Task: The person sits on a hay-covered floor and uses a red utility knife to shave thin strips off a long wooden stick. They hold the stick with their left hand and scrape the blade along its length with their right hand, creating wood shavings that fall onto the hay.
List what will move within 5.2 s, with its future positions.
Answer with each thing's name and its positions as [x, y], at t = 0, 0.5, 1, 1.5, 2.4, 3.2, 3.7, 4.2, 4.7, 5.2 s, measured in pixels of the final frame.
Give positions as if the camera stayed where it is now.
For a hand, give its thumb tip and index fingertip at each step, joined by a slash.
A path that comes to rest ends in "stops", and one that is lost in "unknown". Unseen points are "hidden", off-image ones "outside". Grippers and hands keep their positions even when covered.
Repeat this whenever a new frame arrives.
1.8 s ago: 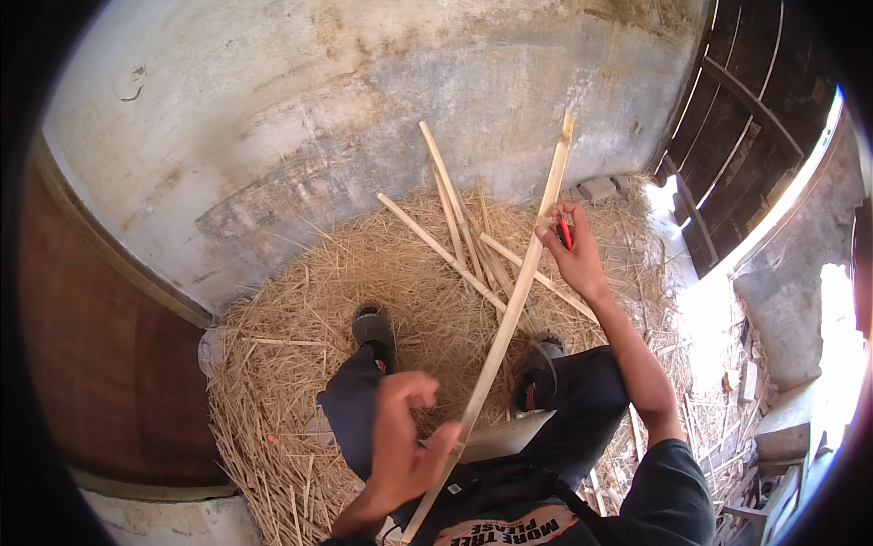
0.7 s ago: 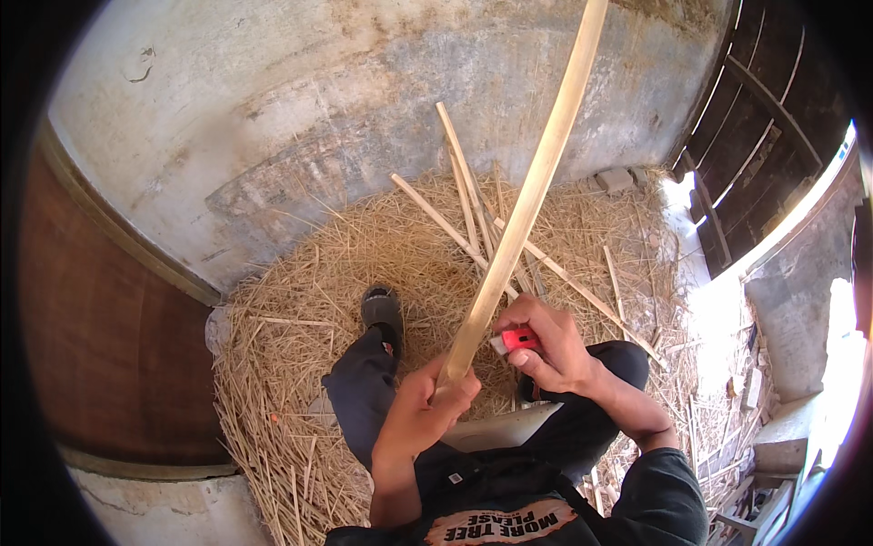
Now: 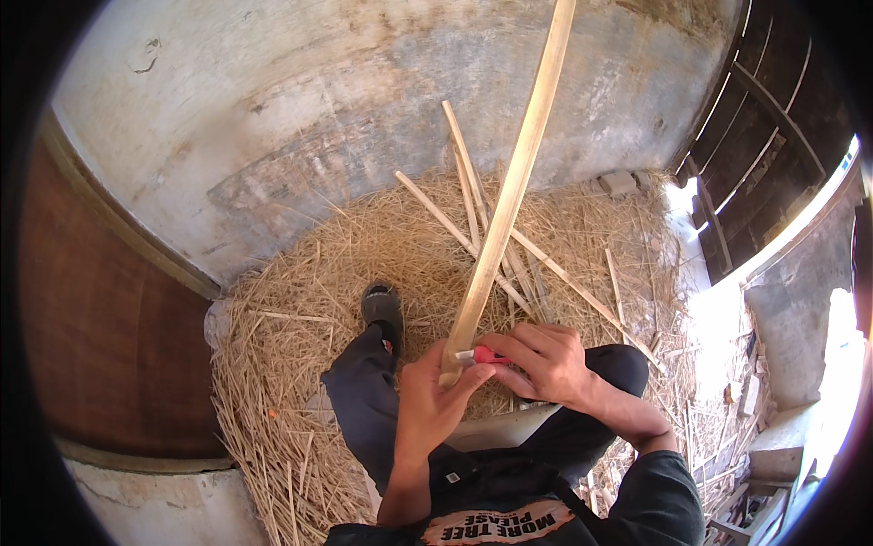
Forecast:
long pale wooden stick: [509, 205] [504, 207] [502, 209] [497, 208] [487, 211] [513, 222] [515, 211] [515, 213] [515, 222] [523, 237]
red utility knife: [491, 356] [489, 355] [488, 358] [486, 358] [480, 363] [542, 315] [487, 366] [488, 365] [497, 355] [529, 311]
left hand: [486, 362]/[477, 353] [476, 359]/[477, 359] [475, 362]/[476, 361] [471, 365]/[475, 364] [462, 368]/[461, 394] [471, 387]/[460, 401] [478, 374]/[473, 373] [474, 378]/[473, 381] [470, 387]/[460, 412] [470, 405]/[461, 427]
right hand: [486, 366]/[486, 342] [485, 365]/[484, 338] [482, 364]/[486, 342] [479, 365]/[485, 345] [475, 371]/[480, 347] [522, 324]/[529, 304] [479, 377]/[484, 353] [479, 375]/[487, 352] [485, 365]/[496, 341] [521, 315]/[532, 297]

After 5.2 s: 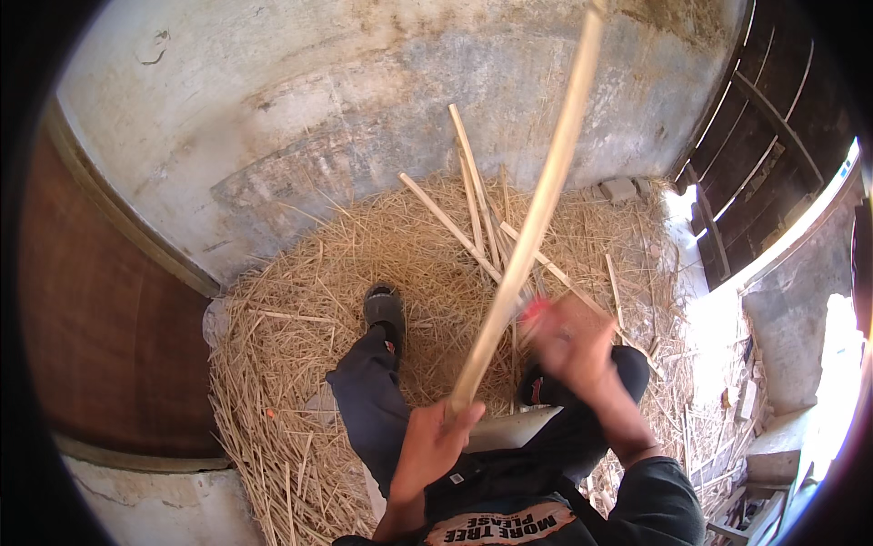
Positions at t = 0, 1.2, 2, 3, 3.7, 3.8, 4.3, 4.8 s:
long pale wooden stick: [531, 239] [542, 229] [543, 233] [569, 298] [547, 236] [546, 237] stops
red utility knife: [537, 311] [507, 374] [513, 368] [637, 245] [518, 366] [514, 369] [526, 348] [532, 343]
left hand: [478, 405]/[468, 427] [489, 385]/[473, 392] [490, 385]/[477, 392] [486, 443]/[472, 449] [489, 394]/[471, 407] [489, 394]/[470, 407] [484, 394]/[473, 406] [481, 402]/[471, 413]
right hand: [530, 315]/[540, 297] [496, 385]/[503, 359] [501, 381]/[513, 350] [624, 241]/[626, 234] [501, 379]/[512, 353] [499, 383]/[509, 355] [510, 359]/[523, 337] [516, 356]/[528, 332]

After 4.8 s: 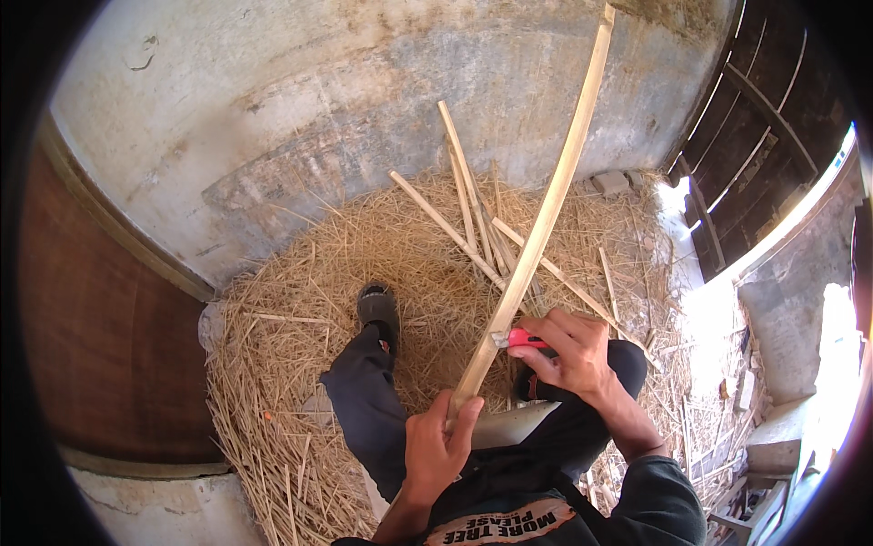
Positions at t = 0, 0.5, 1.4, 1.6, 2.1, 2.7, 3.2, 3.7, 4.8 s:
long pale wooden stick: [539, 239] [532, 255] [544, 314] [511, 306] [485, 243] [541, 228] [528, 229] [530, 235] [521, 297]
red utility knife: [527, 339] [537, 322] [639, 179] [628, 205] [598, 238] [499, 369] [494, 363] [499, 351] [573, 244]
left hand: [477, 399]/[467, 410] [473, 413]/[461, 428] [454, 470]/[452, 471] [443, 452]/[439, 460] [440, 383]/[444, 390] [492, 387]/[482, 378] [479, 377]/[472, 377] [473, 384]/[466, 388] [459, 430]/[453, 434]
right hand: [511, 352]/[522, 327] [519, 335]/[532, 311] [634, 177]/[636, 181] [620, 213]/[629, 215] [591, 248]/[596, 243] [493, 381]/[498, 354] [490, 376]/[494, 349] [492, 363]/[499, 341] [563, 247]/[571, 236]

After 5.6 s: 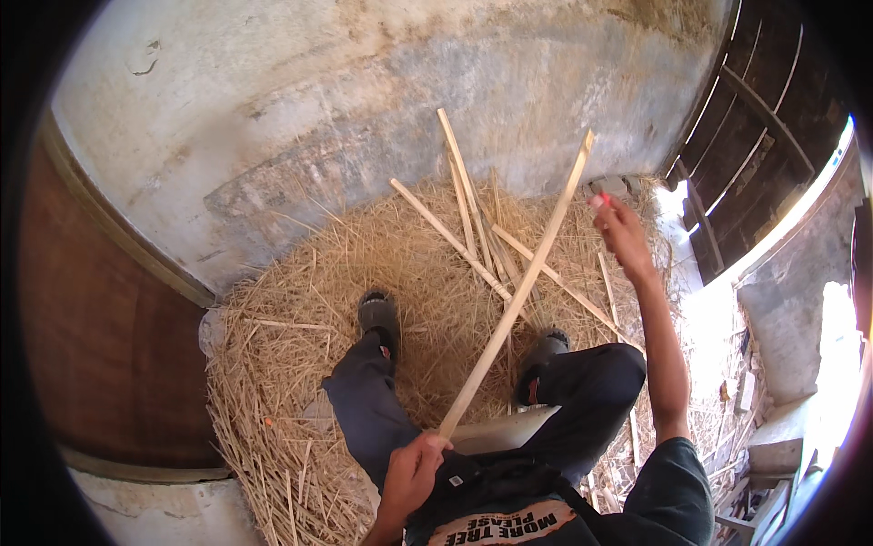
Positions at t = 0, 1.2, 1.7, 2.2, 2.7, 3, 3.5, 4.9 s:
long pale wooden stick: [516, 307] [528, 253] [532, 219] [522, 222] [530, 265] [513, 267] [526, 299] [517, 276]
red utility knife: [602, 202] [564, 257] [509, 335] [505, 330] [562, 261] [588, 236] [628, 190] [567, 252]
left hand: [437, 439]/[446, 448] [460, 376]/[484, 387] [465, 358]/[490, 374] [461, 363]/[482, 383] [464, 398]/[479, 416] [453, 395]/[467, 415] [423, 423]/[429, 452] [450, 400]/[472, 409]
right hand: [596, 200]/[592, 204] [560, 264]/[559, 244] [499, 349]/[509, 325] [498, 338]/[507, 319] [549, 264]/[556, 251] [568, 240]/[576, 209] [611, 181]/[613, 154] [532, 250]/[529, 256]

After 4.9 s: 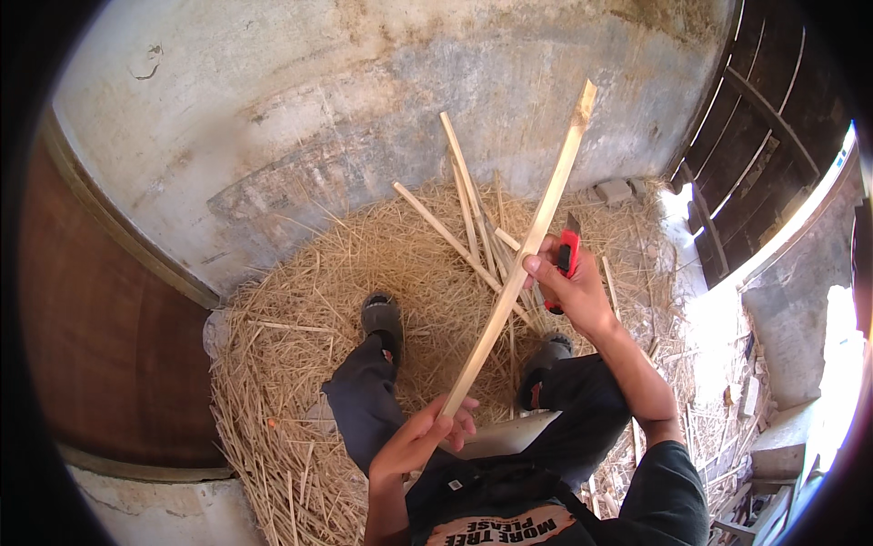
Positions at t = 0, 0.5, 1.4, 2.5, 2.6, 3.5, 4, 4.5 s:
long pale wooden stick: [516, 284] [504, 251] [501, 252] [489, 300] [490, 300] [483, 299] [424, 295] [490, 266]
red utility knife: [566, 259] [509, 326] [502, 317] [530, 258] [530, 259] [521, 257] [592, 213] [489, 345]
left hand: [448, 407]/[471, 415] [450, 364]/[471, 390] [454, 361]/[471, 395] [443, 409]/[449, 440] [441, 409]/[448, 442] [437, 411]/[444, 440] [388, 407]/[402, 439] [440, 383]/[447, 411]
right hand: [530, 258]/[528, 263] [498, 340]/[506, 315] [496, 326]/[504, 308] [522, 266]/[530, 252] [520, 266]/[528, 253] [512, 264]/[520, 249] [592, 215]/[588, 217] [478, 358]/[483, 336]

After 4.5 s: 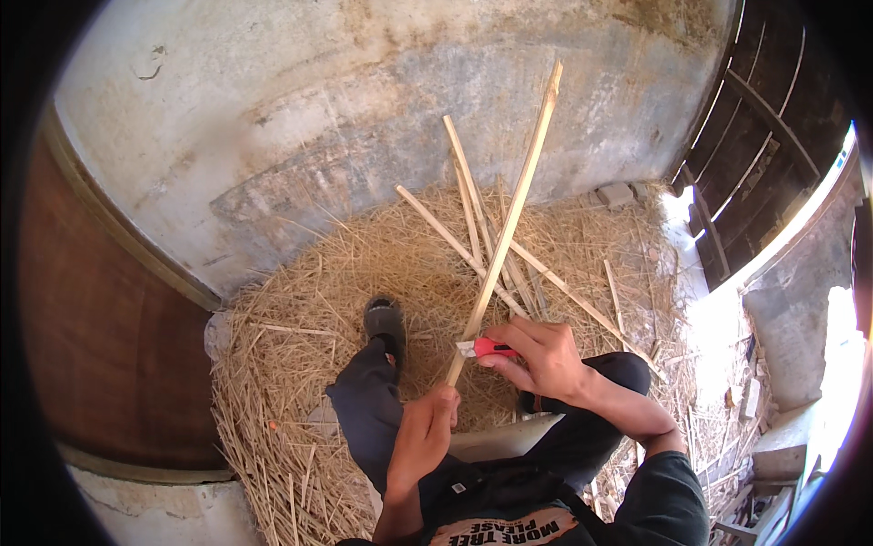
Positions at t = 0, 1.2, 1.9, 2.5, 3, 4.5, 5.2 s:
long pale wooden stick: [495, 270] [503, 275] [507, 310] [513, 338] [482, 323] [498, 291] [494, 277]
red utility knife: [494, 348] [500, 342] [547, 274] [586, 185] hidden [556, 271] [494, 354]
left hand: [445, 387]/[452, 414] [455, 395]/[457, 417] [454, 429]/[455, 446] [451, 449]/[452, 465] [423, 431]/[441, 461] [460, 386]/[473, 367] [460, 376]/[459, 354]
right hand: [483, 361]/[489, 339] [490, 356]/[497, 334] [536, 285]/[546, 264] [583, 196]/[588, 192] [600, 271]/[604, 271] [541, 286]/[538, 263] [487, 368]/[491, 336]

